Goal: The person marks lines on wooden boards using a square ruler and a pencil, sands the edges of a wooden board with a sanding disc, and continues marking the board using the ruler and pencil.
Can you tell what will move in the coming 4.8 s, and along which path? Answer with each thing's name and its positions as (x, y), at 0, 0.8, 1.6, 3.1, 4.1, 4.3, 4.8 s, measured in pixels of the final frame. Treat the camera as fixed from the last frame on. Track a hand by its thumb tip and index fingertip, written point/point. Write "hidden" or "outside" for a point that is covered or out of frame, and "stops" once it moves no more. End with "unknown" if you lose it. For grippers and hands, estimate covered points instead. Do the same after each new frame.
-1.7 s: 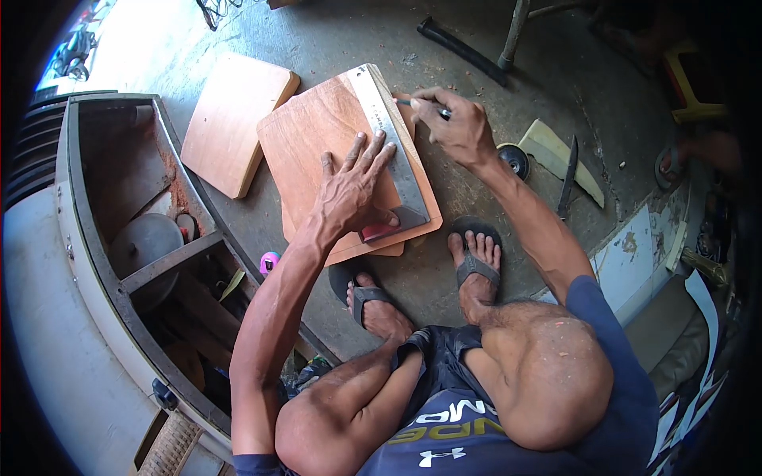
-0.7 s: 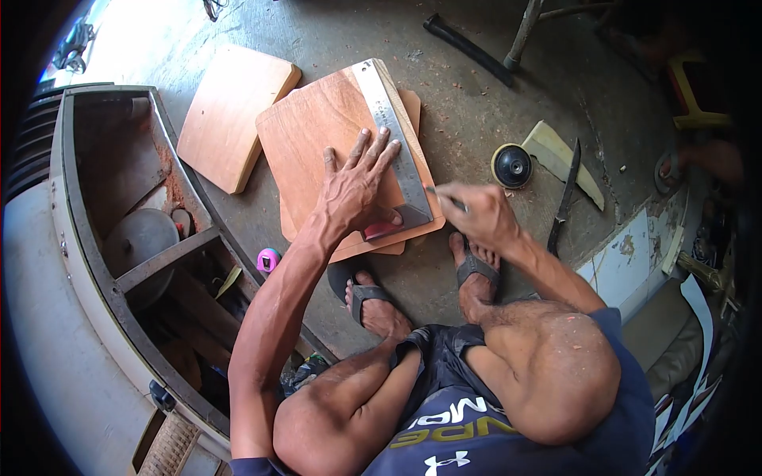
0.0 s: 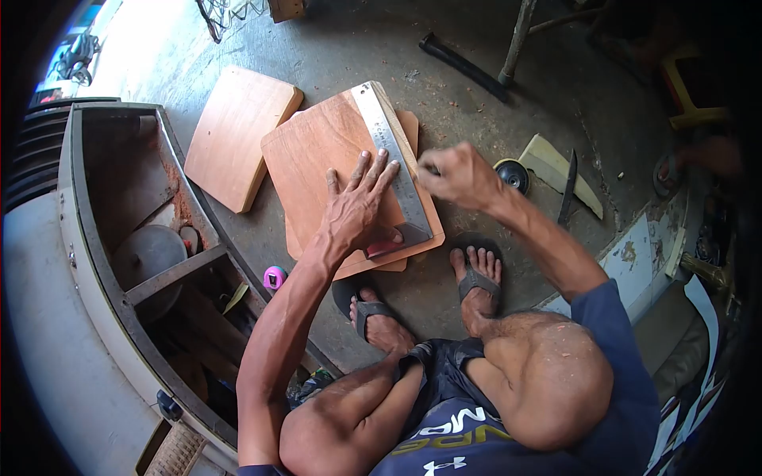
metal square ruler with red handle: (395, 174) (398, 175) (331, 157) (313, 134) (386, 148) stops
dark pencil: (431, 170) (454, 251) (504, 221) hidden hidden (502, 226) (503, 237)
black and yellow sanding disc: (511, 177) (511, 177) (506, 180) (487, 184) (507, 181) stops
left hand: (393, 242)/(393, 164) (393, 242)/(392, 164) (352, 222)/(350, 190) (356, 186)/(350, 158) (405, 227)/(413, 200) (408, 227)/(417, 201) (409, 227)/(419, 201)
right hand: (423, 170)/(429, 176) (460, 261)/(459, 251) (494, 187)/(509, 157) (491, 176)/(495, 161) (490, 196)/(498, 178) (496, 226)/(498, 216) (498, 237)/(495, 226)

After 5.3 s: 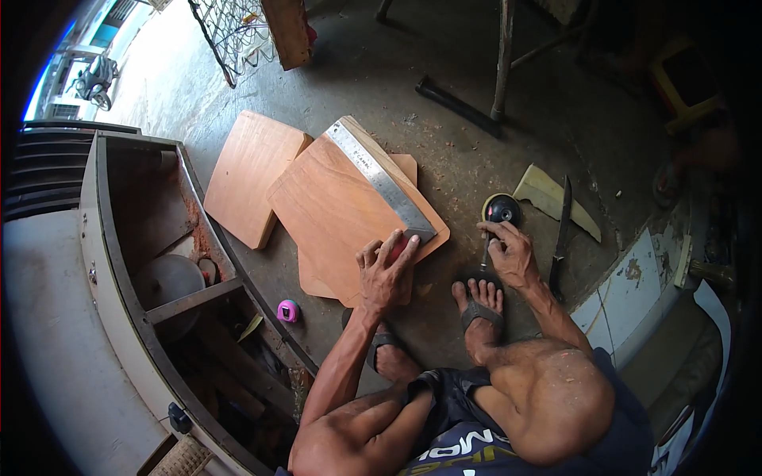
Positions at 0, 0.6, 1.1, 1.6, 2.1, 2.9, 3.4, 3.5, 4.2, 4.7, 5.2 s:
dark pencil: (486, 249) (485, 233) (464, 228) (468, 211) (417, 200) (379, 127) (399, 117) (388, 109) (367, 124) (392, 147) (404, 176)
left hand: (410, 264)/(418, 240) (409, 265)/(415, 240) (386, 209)/(368, 174) (396, 214)/(373, 177) unknown
right hand: (492, 241)/(483, 224) (470, 228)/(469, 220) (453, 240)/(455, 212) (445, 211)/(452, 200) (410, 222)/(409, 203) (357, 127)/(358, 113) (391, 126)/(394, 98) (387, 127)/(393, 98) (353, 126)/(354, 121) (375, 147)/(371, 144) (387, 173)/(384, 165)

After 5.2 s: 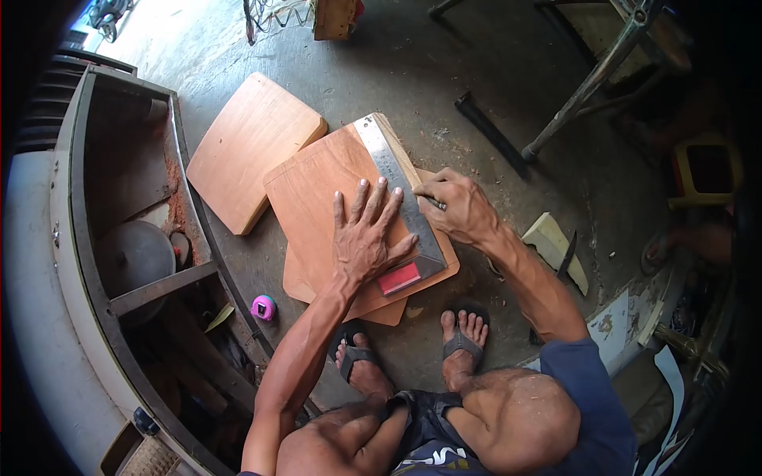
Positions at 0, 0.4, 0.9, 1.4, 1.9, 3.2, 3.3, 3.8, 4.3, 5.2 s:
wooden board with pencil lines: (358, 212) (358, 212) (358, 212) (358, 212) (355, 220) (348, 225) stops
metal square ruler with red handle: (406, 202) (407, 203) (409, 204) (409, 206) (415, 199) (394, 226) (392, 224) (393, 213) stops
dark pencil: (433, 202) (451, 241) (447, 218) (470, 258) hidden (451, 282) (448, 273) (458, 258) (454, 261) (455, 264)
right hand: (416, 195)/(413, 183) (438, 235)/(436, 223) (436, 227)/(433, 213) (449, 262)/(455, 252) (428, 262)/(458, 237) (428, 280)/(434, 259) (422, 276)/(433, 260) (423, 257)/(445, 261) (430, 259)/(442, 249) (431, 264)/(443, 249)

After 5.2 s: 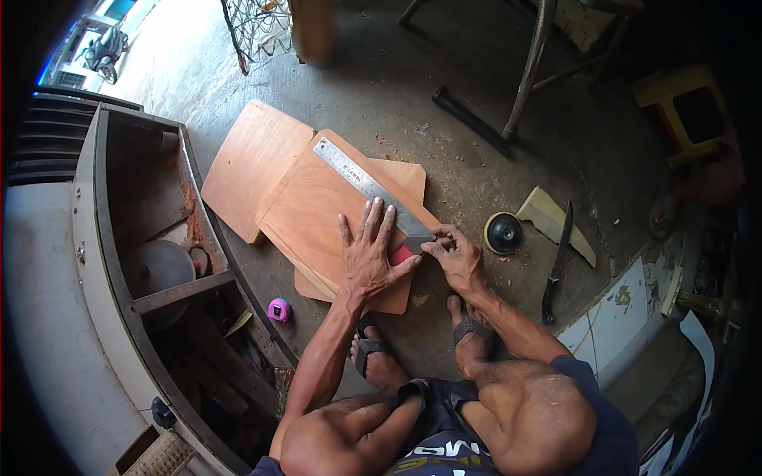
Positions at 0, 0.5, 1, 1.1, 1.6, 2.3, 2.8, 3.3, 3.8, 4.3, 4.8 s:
dark pencil: (448, 244) (453, 237) (445, 268) (447, 268) (447, 267) (377, 157) (358, 153) (437, 265) (358, 151) (392, 203) (419, 233)
right hand: (424, 245)/(435, 232) (432, 235)/(441, 218) (420, 275)/(434, 250) (421, 275)/(434, 251) (422, 273)/(434, 250) (364, 154)/(367, 149) (351, 157)/(355, 150) (423, 258)/(428, 255) (352, 154)/(361, 160) (381, 200)/(391, 203) (403, 227)/(406, 223)

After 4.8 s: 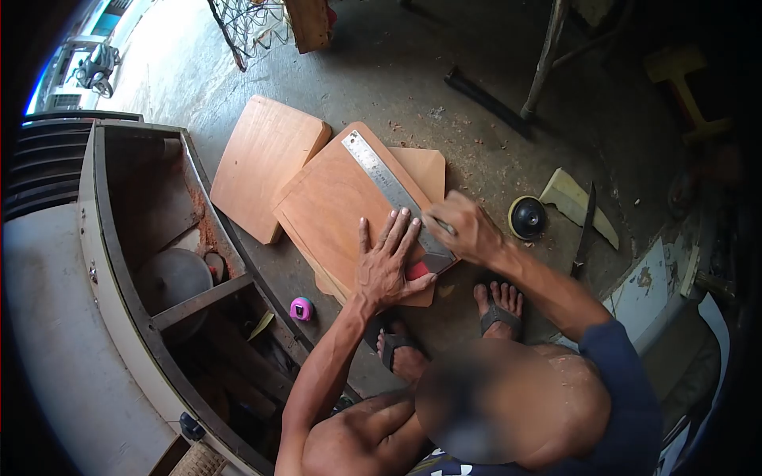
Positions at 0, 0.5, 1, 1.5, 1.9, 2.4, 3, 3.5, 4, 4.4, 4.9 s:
wooden board with pencil lines: (363, 212) (363, 212) (363, 212) (363, 212) (363, 212) (368, 219) (371, 219) (376, 216) (383, 215) stops
metal square ruler with red handle: (404, 202) (402, 202) (402, 202) (389, 239) (325, 335) (316, 337) stops
dark pencil: (443, 224) (370, 138) (502, 280) (497, 235) (505, 260) (464, 206) hidden hidden hidden hidden hidden
black and yellow sanding disc: (527, 218) (527, 218) (527, 218) (527, 218) (527, 218) (526, 214) (448, 249) (458, 243) (447, 223) (439, 254) (453, 220)
left hand: (433, 276)/(415, 220) (433, 277)/(416, 221) (435, 278)/(417, 225) (407, 324)/(391, 303) (359, 371)/(335, 368) (342, 308)/(324, 301) (342, 282)/(332, 276) (331, 268)/(300, 265) (375, 286)/(331, 272) (378, 280)/(337, 263) (379, 280)/(337, 264)
right hand: (427, 220)/(429, 215) (361, 144)/(371, 147) (482, 278)/(479, 266) (475, 245)/(474, 232) (497, 260)/(492, 236) (511, 226)/(526, 194) (443, 268)/(439, 237) (448, 264)/(448, 235) (439, 236)/(436, 225) (439, 251)/(430, 247) (446, 230)/(444, 224)

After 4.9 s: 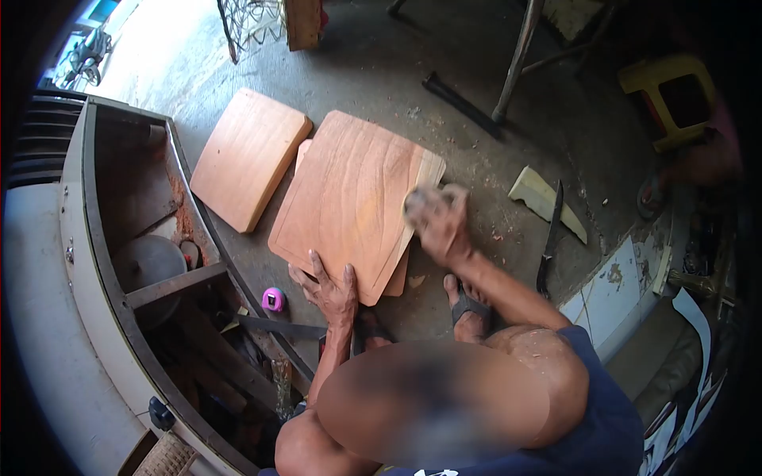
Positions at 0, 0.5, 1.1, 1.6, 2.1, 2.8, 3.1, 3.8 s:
black and yellow sanding disc: (425, 207) (448, 187) (439, 214) (444, 197) (451, 183) (422, 232) (430, 206) (440, 159)
left hand: (352, 268)/(311, 251) (350, 269)/(312, 251) (350, 265)/(311, 247) (350, 267)/(311, 249) (351, 267)/(311, 249) (352, 267)/(313, 250) (351, 261)/(313, 244) (332, 261)/(302, 248)
right hand: (418, 216)/(416, 211) (434, 201)/(433, 190) (427, 219)/(427, 207) (424, 213)/(425, 206) (433, 194)/(433, 187) (408, 245)/(407, 237) (409, 227)/(410, 220) (407, 204)/(402, 195)

